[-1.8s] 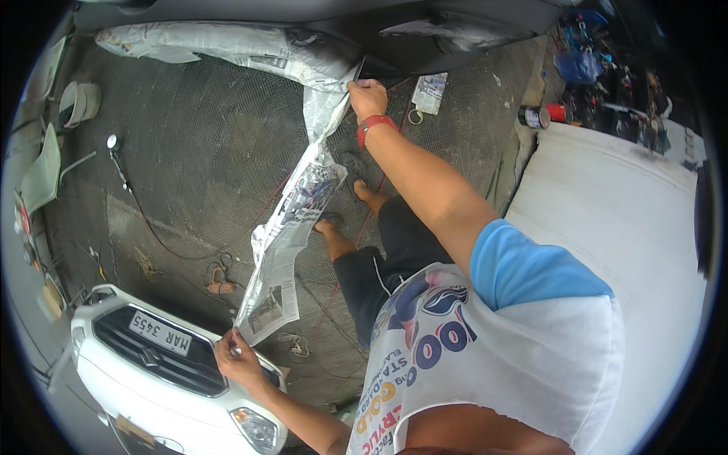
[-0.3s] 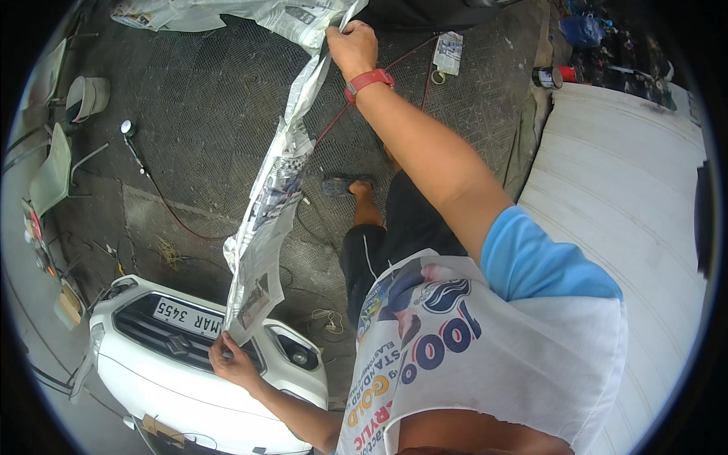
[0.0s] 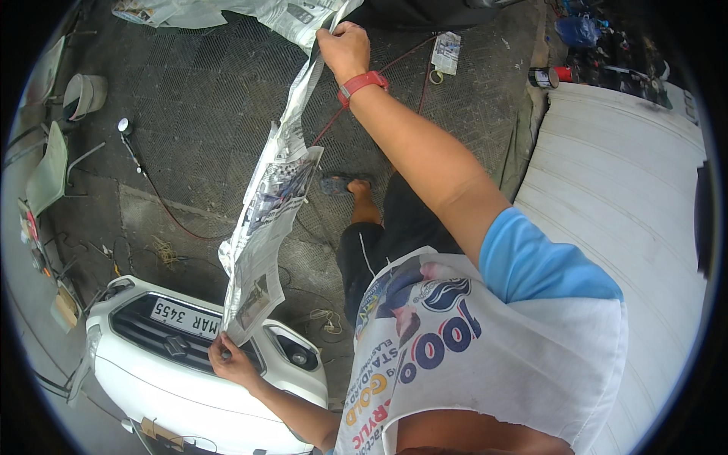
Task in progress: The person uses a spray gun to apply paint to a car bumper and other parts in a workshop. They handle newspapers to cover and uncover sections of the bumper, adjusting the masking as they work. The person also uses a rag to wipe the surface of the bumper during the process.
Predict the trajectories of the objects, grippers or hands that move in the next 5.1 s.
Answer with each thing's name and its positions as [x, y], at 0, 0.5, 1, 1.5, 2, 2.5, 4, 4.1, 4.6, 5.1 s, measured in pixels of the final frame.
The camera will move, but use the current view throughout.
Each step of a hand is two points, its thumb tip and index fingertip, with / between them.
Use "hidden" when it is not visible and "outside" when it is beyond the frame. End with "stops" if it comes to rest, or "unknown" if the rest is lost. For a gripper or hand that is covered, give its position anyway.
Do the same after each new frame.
long newspaper masking strip: [276, 176] [270, 181] [269, 194] [274, 179] [294, 143] [378, 130] [247, 115] [245, 116] [239, 116] [251, 107]
left hand: [221, 334]/[221, 338] [224, 334]/[224, 337] [215, 334]/[216, 339] [205, 250]/[203, 248] [398, 100]/[380, 76] [374, 111]/[364, 109] [199, 161]/[193, 165] [194, 163]/[189, 168] [173, 175]/[169, 181] [172, 189]/[167, 194]
right hand: [320, 34]/[331, 41] [312, 32]/[326, 40] [309, 46]/[321, 50] [327, 96]/[336, 93] [326, 130]/[335, 117] [361, 158]/[370, 159] [299, 115]/[312, 99] [306, 115]/[319, 100] [337, 80]/[347, 70] outside

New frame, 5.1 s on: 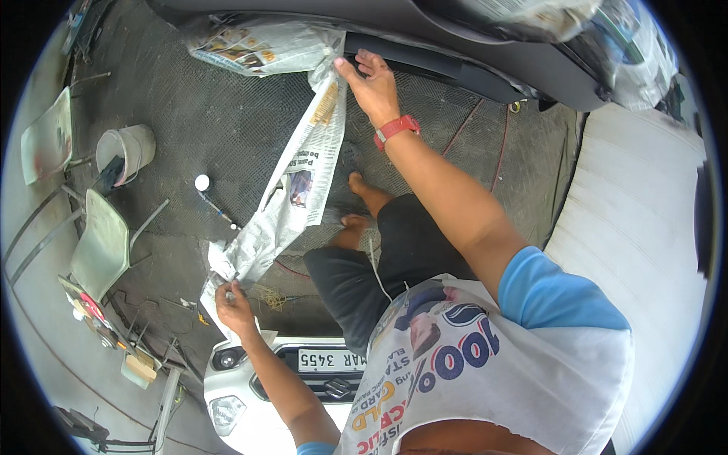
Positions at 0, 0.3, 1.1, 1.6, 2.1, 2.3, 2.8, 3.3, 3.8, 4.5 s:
long newspaper masking strip: [290, 193] [282, 194] [278, 202] [282, 189] [296, 178] [298, 173] [343, 165] [326, 171] [317, 161] [303, 153]
left hand: [234, 283]/[230, 287] [239, 286]/[237, 290] [224, 278]/[222, 282] [221, 279]/[220, 284] [209, 282]/[207, 286] [201, 283]/[199, 288] [194, 281]/[191, 287] [172, 239]/[168, 244] [196, 193]/[193, 194] [244, 171]/[241, 170]
right hand: [337, 63]/[362, 56] [334, 50]/[352, 52] [338, 92]/[346, 94] [314, 102]/[322, 105] [335, 98]/[340, 113] [403, 78]/[404, 89] [440, 68]/[443, 72] [419, 82]/[424, 82] [381, 88]/[387, 84] [361, 94]/[363, 90]

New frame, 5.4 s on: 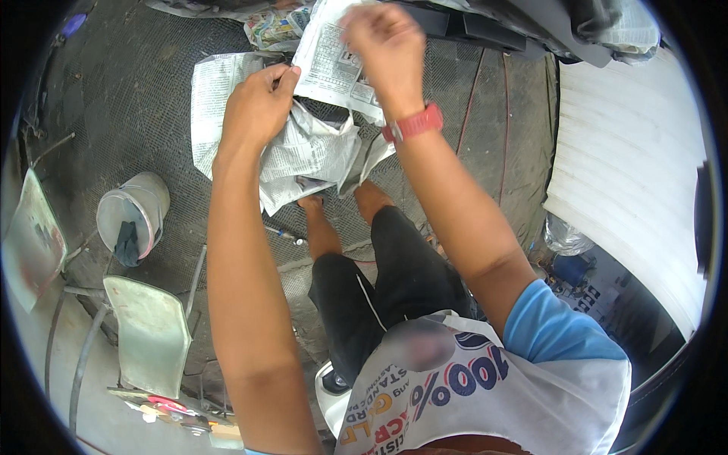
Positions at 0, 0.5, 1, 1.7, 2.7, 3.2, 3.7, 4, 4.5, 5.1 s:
long newspaper masking strip: [305, 136] [311, 119] [306, 125] [298, 114] [282, 122] [283, 94] [277, 97] [295, 96] [282, 112] [286, 114]
left hand: [297, 68]/[287, 77] [300, 73]/[294, 85] [299, 75]/[290, 86] [285, 86]/[275, 91] [251, 135]/[248, 146] [247, 158]/[247, 172] [242, 173]/[246, 184] [231, 179]/[235, 190] [219, 180]/[221, 192] [222, 177]/[220, 197]
right hand: [345, 32]/[342, 29] outside outside [313, 15]/[325, 12] [253, 78]/[257, 76] [237, 111]/[239, 109] [233, 137]/[234, 131] [235, 150]/[232, 134] [335, 57]/[342, 31] [436, 15]/outside

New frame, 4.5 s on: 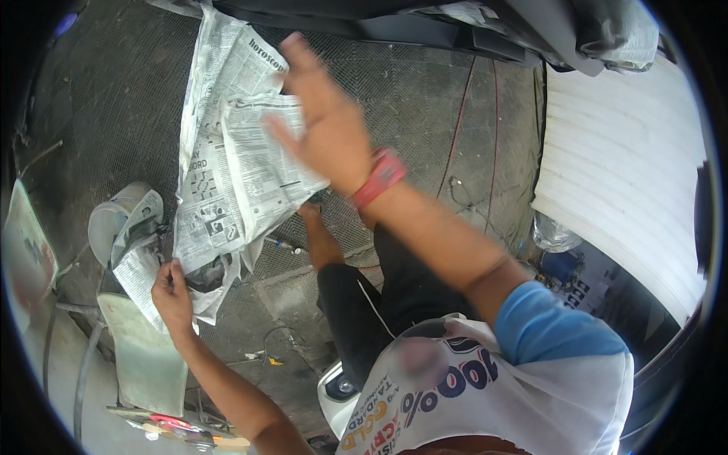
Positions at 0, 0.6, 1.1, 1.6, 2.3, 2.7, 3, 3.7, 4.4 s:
long newspaper masking strip: [227, 171] [231, 174] [233, 174] [226, 182] [234, 179] [232, 178] [207, 196] [206, 207] [208, 210]
smaller newspaper masking sheet: hidden hidden hidden hidden hidden [303, 3] [303, 3] [303, 3] [343, 77]
left hand: [174, 263]/[179, 272] [175, 262]/[178, 280] [177, 263]/[181, 277] [184, 260]/[188, 269] [187, 262]/[188, 272] [193, 269]/[193, 276] [197, 264]/[197, 280] [195, 268]/[196, 280] [192, 267]/[192, 279]
right hand: [266, 130]/[271, 91] [409, 45]/[427, 22] [409, 45]/[428, 21] [280, 93]/[292, 56] [240, 52]/[276, 28] [235, 76]/[257, 65] [305, 52]/[330, 53] [375, 77]/[370, 86] [360, 95]/[357, 97]

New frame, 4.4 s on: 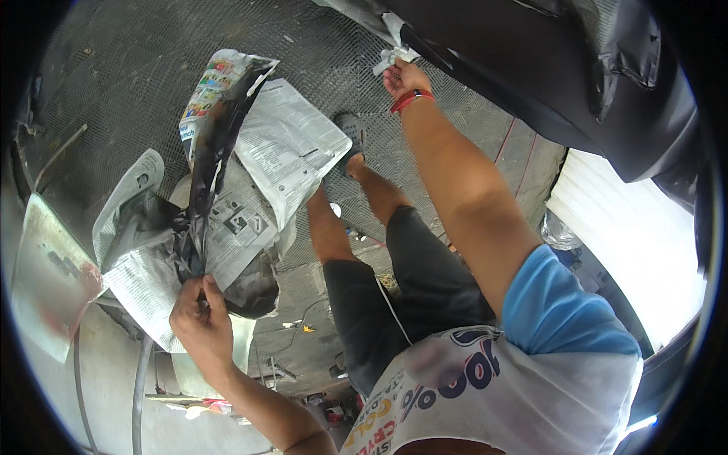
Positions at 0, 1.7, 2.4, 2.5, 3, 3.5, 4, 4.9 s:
long newspaper masking strip: [222, 205] [219, 176] [222, 185] [222, 183] [223, 182] [223, 182] [224, 184] [217, 189]
smaller newspaper masking sheet: [381, 28] [287, 113] [279, 115] [279, 120] [283, 112] [281, 114] [279, 117] [256, 98]
left hand: [206, 277]/[208, 290] [214, 184]/[205, 194] [218, 181]/[209, 190] [217, 180]/[209, 190] [218, 181]/[210, 189] [219, 182]/[210, 191] [220, 181]/[211, 191] [216, 173]/[195, 149]
right hand: [398, 59]/[394, 62] [376, 64]/[385, 67] [326, 68]/[347, 67] [356, 66]/[378, 69] [376, 57]/[374, 59] [378, 59]/[377, 65] [362, 58]/[364, 64] [242, 111]/[248, 109]

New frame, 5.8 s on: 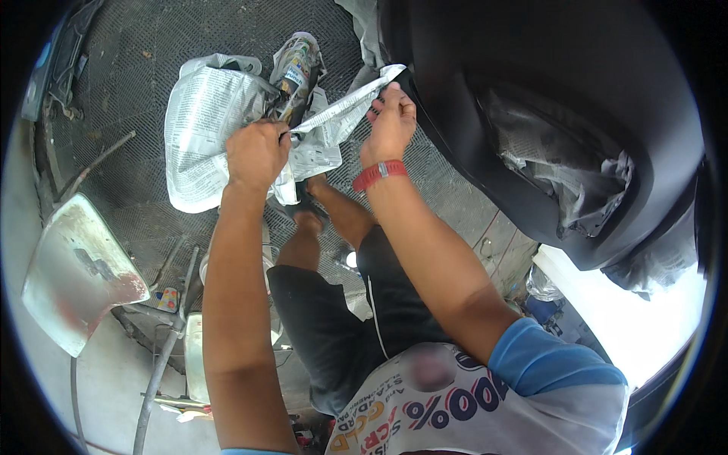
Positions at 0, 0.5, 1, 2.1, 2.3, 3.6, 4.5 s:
long newspaper masking strip: [233, 119] [220, 118] [227, 94] [248, 55] [207, 55] [24, 147] hidden
smaller newspaper masking sheet: [345, 107] [333, 101] [338, 78] [342, 45] [303, 67] hidden hidden
left hand: [286, 136]/[284, 132] [274, 134]/[268, 131] [270, 105]/[266, 99] [315, 55]/[300, 48] [242, 90]/[235, 77] unknown
right hand: [397, 85]/[390, 93] [378, 68]/[379, 74] [374, 46]/[372, 55] outside [282, 7]/[294, 18] unknown

